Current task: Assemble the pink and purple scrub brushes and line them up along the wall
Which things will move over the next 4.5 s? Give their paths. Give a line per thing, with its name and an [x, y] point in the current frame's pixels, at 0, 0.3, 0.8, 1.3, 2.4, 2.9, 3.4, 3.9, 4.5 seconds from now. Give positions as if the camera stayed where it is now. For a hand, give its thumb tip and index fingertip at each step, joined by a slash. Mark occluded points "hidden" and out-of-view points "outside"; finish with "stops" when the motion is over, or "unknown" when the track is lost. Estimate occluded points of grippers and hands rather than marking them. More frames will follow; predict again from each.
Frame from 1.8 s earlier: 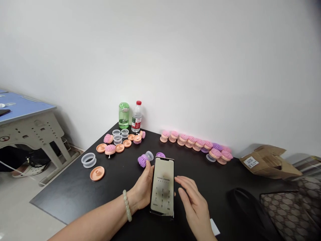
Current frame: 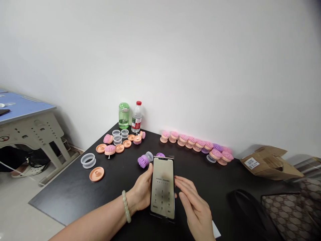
left hand: [152, 163]/[171, 174] [153, 163]/[172, 173] [155, 165]/[171, 173] [153, 162]/[172, 176] [147, 157]/[166, 165] stops
right hand: [181, 192]/[174, 183] [181, 192]/[174, 184] [181, 194]/[173, 185] [183, 189]/[177, 179] [179, 197]/[175, 192] [164, 205]/[157, 205] [165, 204]/[159, 204] [171, 202]/[165, 203] [177, 199]/[171, 202]

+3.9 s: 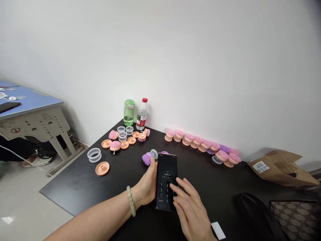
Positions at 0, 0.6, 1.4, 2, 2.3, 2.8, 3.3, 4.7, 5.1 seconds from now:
black smartphone: [167, 182] [167, 181] [167, 181] [167, 180] [166, 179] [168, 180] [187, 174] [207, 179] [207, 179]
left hand: [152, 155]/[171, 163] [152, 154]/[171, 163] [152, 153]/[171, 164] [152, 153]/[171, 163] [151, 153]/[170, 161] [156, 157]/[176, 164] [166, 167]/[171, 163] [156, 162]/[154, 149] [150, 163]/[154, 153]
right hand: [177, 201]/[171, 202] [183, 198]/[177, 201] [192, 197]/[185, 198] [172, 207]/[180, 185] [174, 206]/[176, 189] [166, 199]/[180, 173] [185, 187]/[198, 170] [155, 191]/[158, 170] [164, 166]/[165, 154]

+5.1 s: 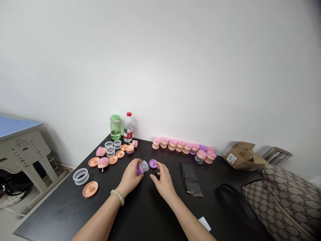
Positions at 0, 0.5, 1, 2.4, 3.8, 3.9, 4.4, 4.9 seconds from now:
purple brush head with clear body: [142, 167] [151, 176] [153, 175] [140, 166] [151, 176] stops
purple round cap: [153, 163] [153, 163] [153, 163] [153, 163] [161, 181] [160, 181] [161, 179] [159, 181]
left hand: [140, 174]/[143, 163] [153, 184]/[150, 172] [156, 178]/[154, 172] [144, 168]/[138, 159] [156, 178]/[152, 173] stops
right hand: [153, 175]/[153, 162] [156, 175]/[155, 168] [157, 173]/[154, 172] [156, 168]/[159, 160] [160, 191]/[159, 174] [159, 189]/[158, 172] [159, 185]/[159, 169] [158, 187]/[157, 171]

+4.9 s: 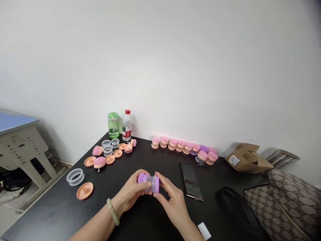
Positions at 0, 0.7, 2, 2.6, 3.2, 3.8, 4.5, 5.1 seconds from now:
purple brush head with clear body: [146, 181] [146, 182] [147, 183] [149, 185] [147, 181] [150, 188] [147, 182] [147, 183]
left hand: [154, 183]/[150, 177] [154, 180]/[148, 181] [157, 193]/[151, 179] [158, 195]/[152, 180] [156, 191]/[150, 178] [150, 195]/[154, 185] [157, 193]/[151, 178] [157, 193]/[150, 179]
right hand: [155, 191]/[155, 173] [155, 193]/[155, 176] [159, 187]/[156, 175] [162, 183]/[158, 172] [158, 185]/[157, 172] [158, 180]/[153, 187] [158, 187]/[159, 173] [155, 194]/[158, 176]

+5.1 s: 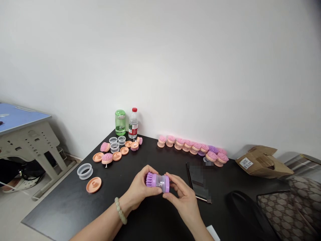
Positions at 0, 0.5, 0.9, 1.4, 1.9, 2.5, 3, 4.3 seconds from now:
purple brush head with clear body: [154, 181] [154, 183] [154, 186] [158, 186] [159, 192] [159, 192] [165, 224] [201, 153]
purple round cap: [167, 184] [166, 187] [165, 191] [170, 188] [169, 195] [174, 194] [180, 217] [198, 157]
left hand: [164, 192]/[157, 177] [165, 189]/[157, 180] [159, 176]/[159, 184] [167, 203]/[160, 182] [164, 200]/[169, 188] [172, 210]/[161, 179] [171, 229]/[167, 202] [142, 182]/[148, 169]
right hand: [162, 192]/[165, 174] [163, 197]/[165, 177] [168, 192]/[162, 184] [166, 193]/[168, 185] [165, 182]/[159, 183] [172, 197]/[170, 184] [170, 217]/[169, 194] [205, 161]/[208, 160]

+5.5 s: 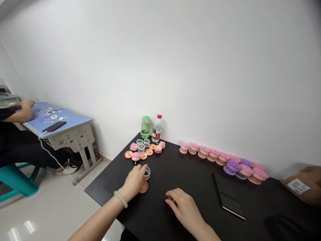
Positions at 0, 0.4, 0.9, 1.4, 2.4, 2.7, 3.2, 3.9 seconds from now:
clear plastic ring body: [146, 173] [169, 184] [180, 185] [188, 187] [186, 188] [188, 191] [184, 185] [183, 185]
peach round cap: [143, 187] [158, 196] stops
pink brush head: [136, 157] [140, 159] [146, 162] [175, 174] [177, 182] [178, 185] [175, 180] [174, 180]
left hand: [143, 177]/[147, 166] [144, 163]/[147, 155] [146, 163]/[147, 160] [178, 173]/[174, 172] [183, 192]/[181, 180] [187, 197]/[182, 183] [184, 190]/[178, 177] [182, 190]/[178, 178]
right hand: [170, 198]/[165, 198] [170, 188]/[165, 176] [178, 189]/[176, 176] [185, 189]/[184, 177] [184, 191]/[183, 179] [186, 187]/[184, 181] [188, 187]/[187, 176] [185, 190]/[185, 177]

